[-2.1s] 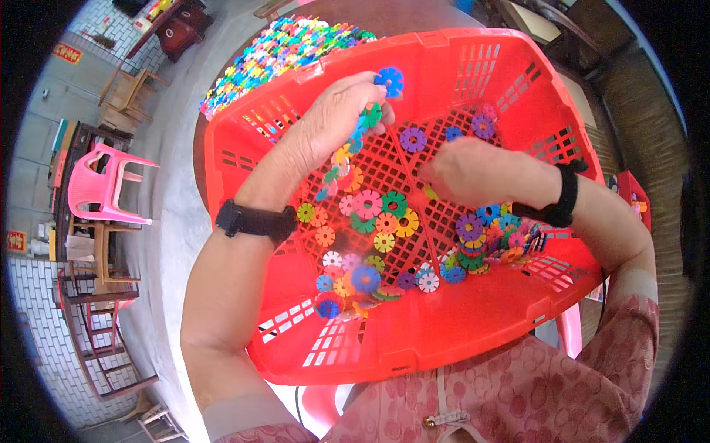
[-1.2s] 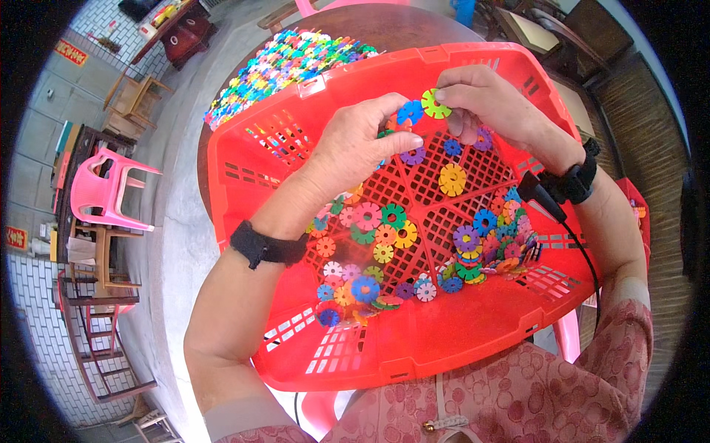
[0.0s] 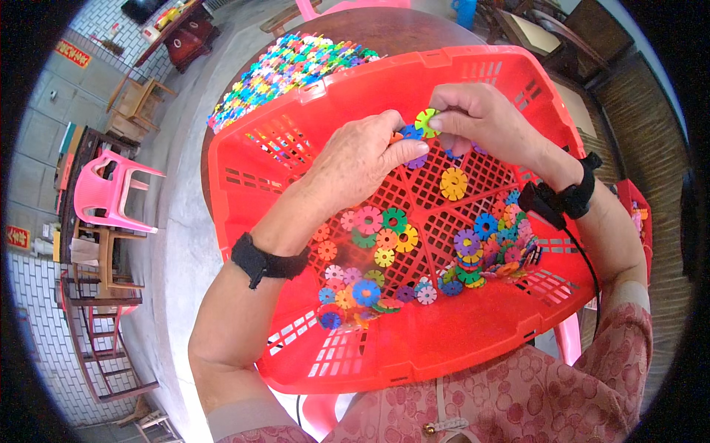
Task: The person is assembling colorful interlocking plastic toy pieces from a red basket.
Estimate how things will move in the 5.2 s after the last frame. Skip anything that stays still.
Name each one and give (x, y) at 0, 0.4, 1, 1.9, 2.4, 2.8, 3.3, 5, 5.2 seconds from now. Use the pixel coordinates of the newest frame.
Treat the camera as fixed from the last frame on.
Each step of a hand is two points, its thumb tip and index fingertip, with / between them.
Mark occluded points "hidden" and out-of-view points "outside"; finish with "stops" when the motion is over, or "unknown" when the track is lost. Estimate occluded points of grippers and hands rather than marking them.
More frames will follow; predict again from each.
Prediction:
chain of interlocking plastic discs: (399, 137) (408, 126) (409, 120) (391, 115) (358, 157) (373, 112) (391, 131) (416, 137) (418, 146)
lime green plastic disc: (428, 123) (440, 112) (427, 112) (407, 107) (398, 98) (393, 100) (410, 121) (420, 136) (421, 146)
orange plastic disc: (386, 239) (386, 239) (386, 239) hidden hidden (430, 105) (438, 104) (430, 131) (431, 143)
left hand: (426, 148)/(398, 134) (431, 142)/(400, 120) (426, 133)/(392, 124) (403, 124)/(381, 119) (402, 118)/(391, 117) (404, 116)/(392, 113) (418, 144)/(396, 142) (430, 156)/(398, 133) (433, 163)/(399, 141)
right hand: (433, 119)/(441, 125) (445, 113)/(449, 115) (432, 112)/(433, 118) (430, 221)/(414, 215) (429, 205)/(417, 195) (440, 103)/(427, 96) (440, 95)/(439, 98) (438, 126)/(455, 124) (436, 137)/(451, 139)

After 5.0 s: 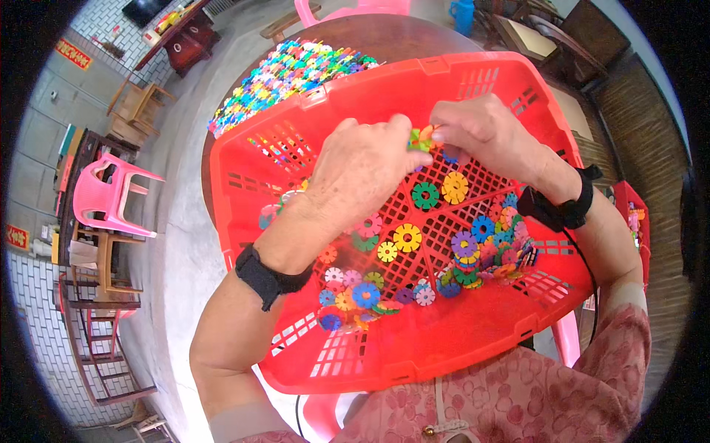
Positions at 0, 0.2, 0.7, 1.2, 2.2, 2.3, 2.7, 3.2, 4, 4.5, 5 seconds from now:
chain of interlocking plastic discs: (415, 142) (417, 151) (400, 127) (386, 123) (353, 178) (345, 189) (400, 152) (403, 158) (415, 147) (429, 159) (420, 132)
lime green plastic disc: (418, 141) (420, 151) hidden hidden hidden hidden (401, 150) (402, 158) hidden hidden hidden
orange plastic disc: (428, 136) (430, 149) (409, 132) (396, 125) (383, 107) (388, 112) (417, 133) (417, 138) (418, 145) hidden hidden
pale yellow plastic disc: (387, 251) (387, 251) (387, 251) (389, 249) (424, 135) (431, 122) (436, 119) (437, 127) (437, 140) (436, 159) (424, 136)
left hand: (428, 161)/(397, 138) (431, 168)/(398, 146) (410, 134)/(388, 123) (398, 131)/(380, 127) (398, 115)/(397, 117) (403, 117)/(403, 122) (413, 125)/(418, 135) (418, 134)/(418, 134) (433, 160)/(413, 142) (432, 170)/(412, 150) (430, 146)/(410, 140)
right hand: (436, 131)/(452, 129) (434, 142)/(448, 144) (424, 146)/(434, 144) (427, 264)/(402, 262) (433, 127)/(423, 129) (436, 117)/(431, 119) (438, 107)/(438, 113) (438, 117)/(443, 120) (441, 137)/(448, 139) (440, 151)/(450, 150) (429, 129)/(429, 135)

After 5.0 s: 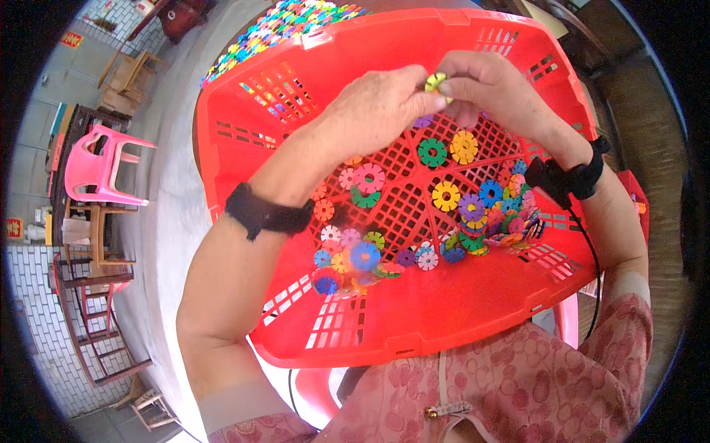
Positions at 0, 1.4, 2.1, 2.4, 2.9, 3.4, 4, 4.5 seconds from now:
chain of interlocking plastic discs: (430, 85) (379, 27) (331, 124) (333, 124) (344, 130) (390, 93) (415, 90) (425, 93)
pale yellow plastic disc: (437, 85) (386, 22) (388, 41) (393, 43) (403, 60) (419, 77) (421, 86) (430, 92)
pale pink plastic disc: (348, 178) (348, 178) (348, 178) (348, 178) (440, 97) (459, 60) (449, 65) (453, 71)
left hand: (441, 100)/(418, 94) (386, 30)/(368, 35) (390, 47)/(380, 54) (394, 52)/(386, 57) (408, 71)/(400, 66) (422, 94)/(414, 75) (423, 105)/(416, 78) (447, 104)/(425, 89)
right hand: (441, 82)/(440, 89) (359, 224)/(325, 198) (443, 142)/(422, 122) (447, 139)/(430, 124) (436, 102)/(433, 89) (453, 58)/(450, 64) (443, 63)/(446, 66) (456, 75)/(462, 71)

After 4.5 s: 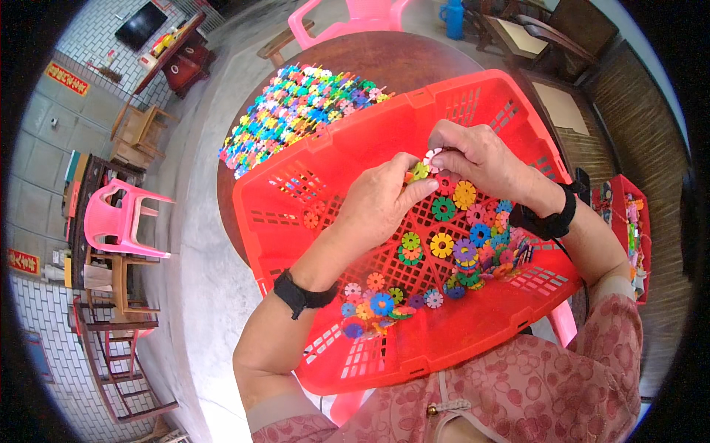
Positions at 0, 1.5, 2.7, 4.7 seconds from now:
chain of interlocking plastic discs: (415, 174) (410, 149) (364, 198) (414, 166)
pale yellow plastic disc: (419, 171) hidden (365, 147) hidden
pale pink plastic disc: (434, 159) (414, 144) (370, 132) hidden
lime green plastic disc: (410, 240) (410, 240) hidden (433, 149)
left hand: (433, 181)/(415, 166) (419, 155)/(399, 156) (390, 142)/(392, 135) (430, 166)/(416, 165)
right hand: (439, 155)/(443, 150) (419, 143)/(425, 155) (435, 225)/(427, 221) (439, 139)/(444, 146)

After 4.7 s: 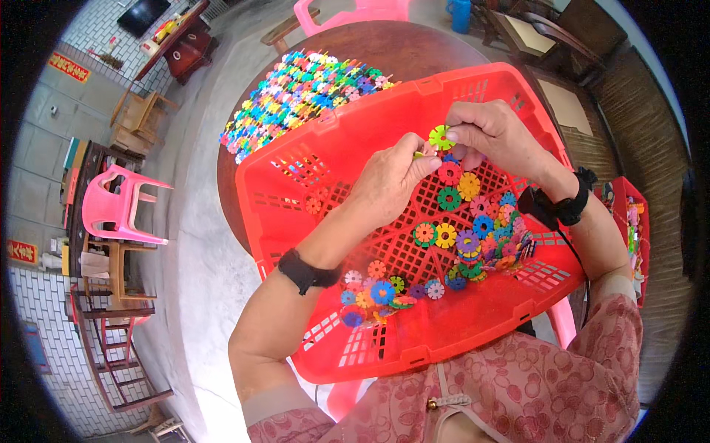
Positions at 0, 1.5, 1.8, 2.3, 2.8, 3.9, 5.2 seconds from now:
chain of interlocking plastic discs: (422, 154) (364, 196) (365, 194) (370, 199) (395, 184) (438, 161) (395, 186)
lime green plastic disc: hidden (380, 166) (378, 168) hidden hidden hidden (416, 155)
pale pink plastic disc: hidden hidden hidden hidden (415, 156) hidden (445, 121)
lime green plastic disc: (442, 137) (400, 114) (398, 114) (399, 121) (433, 134) (448, 159) (448, 119)
orange plastic disc: (424, 233) hidden hidden (435, 142) (453, 128) (462, 151) (459, 111)
left hand: (438, 155)/(423, 153) (403, 122)/(401, 129) (400, 124)/(395, 113) (405, 129)/(415, 128) (417, 134)/(429, 151) (445, 166)/(434, 163) (415, 172)/(413, 172)
right hand: (448, 128)/(453, 135) (429, 233)/(413, 225) (430, 232)/(418, 220) (437, 137)/(438, 140) (450, 122)/(447, 127) (459, 148)/(465, 146) (469, 85)/(468, 98)

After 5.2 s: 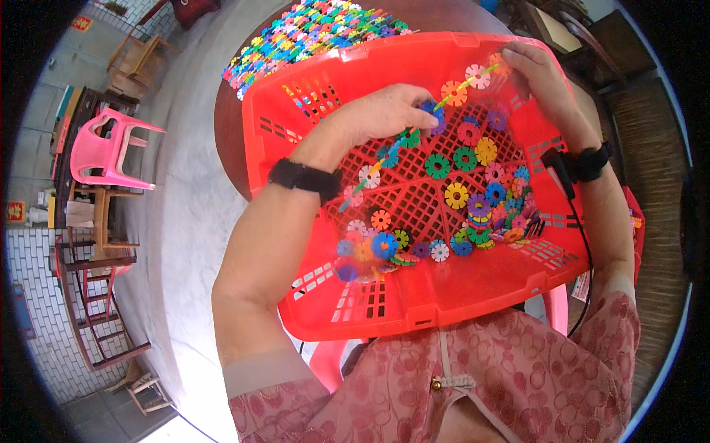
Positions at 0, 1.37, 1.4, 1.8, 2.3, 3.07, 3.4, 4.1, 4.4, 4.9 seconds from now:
chain of interlocking plastic discs: (413, 133) (403, 103) (405, 102) (400, 103) (397, 106) (392, 102) (406, 104) (428, 120) (428, 119) (450, 109)
lime green plastic disc: (440, 104) (417, 79) (418, 78) (419, 80) (416, 80) (410, 82) (419, 82) (428, 120) hidden hidden
orange plastic disc: (454, 93) (426, 64) (427, 63) (429, 65) (425, 64) (412, 65) (418, 70) hidden hidden hidden
pale yellow plastic disc: (465, 84) (437, 50) (438, 50) hidden hidden (425, 53) (429, 52) (451, 102) (441, 98) hidden
pale pink plastic disc: (477, 76) (446, 38) (448, 37) (452, 43) (445, 41) (433, 38) (439, 37) (464, 92) (453, 89) hidden
lime green plastic disc: (489, 69) (459, 28) (460, 26) hidden hidden (447, 27) (448, 24) (475, 79) (467, 77) (473, 99)
orange plastic disc: (500, 64) (469, 15) (469, 14) hidden hidden (455, 13) (456, 7) (490, 66) (482, 65) (493, 90)
lime green plastic disc: (399, 238) (399, 238) (399, 238) (399, 238) (436, 207) (432, 160) (510, 63) (516, 70) (511, 61) (501, 100)
coral red plastic disc: hidden hidden hidden hidden hidden hidden (520, 88) (522, 86) (522, 85) (534, 70)
large blue plastic disc: (384, 245) (401, 236) (404, 234) (433, 168) (427, 159) stops
left hand: (438, 121)/(435, 121) (412, 86)/(423, 70) (413, 85)/(424, 70) (414, 90)/(419, 61) (410, 88)/(419, 69) (404, 83)/(420, 64) (417, 80)/(430, 68) (443, 122)/(459, 107) (448, 116)/(454, 109) (479, 117)/(471, 100)
right hand: (504, 49)/(501, 62) (407, 229)/(396, 224) (413, 225)/(402, 220) (441, 171)/(430, 156) (441, 194)/(418, 180) (448, 154)/(439, 150) (515, 64)/(506, 59) (523, 67)/(509, 61) (522, 69)/(511, 54) (537, 67)/(528, 51)

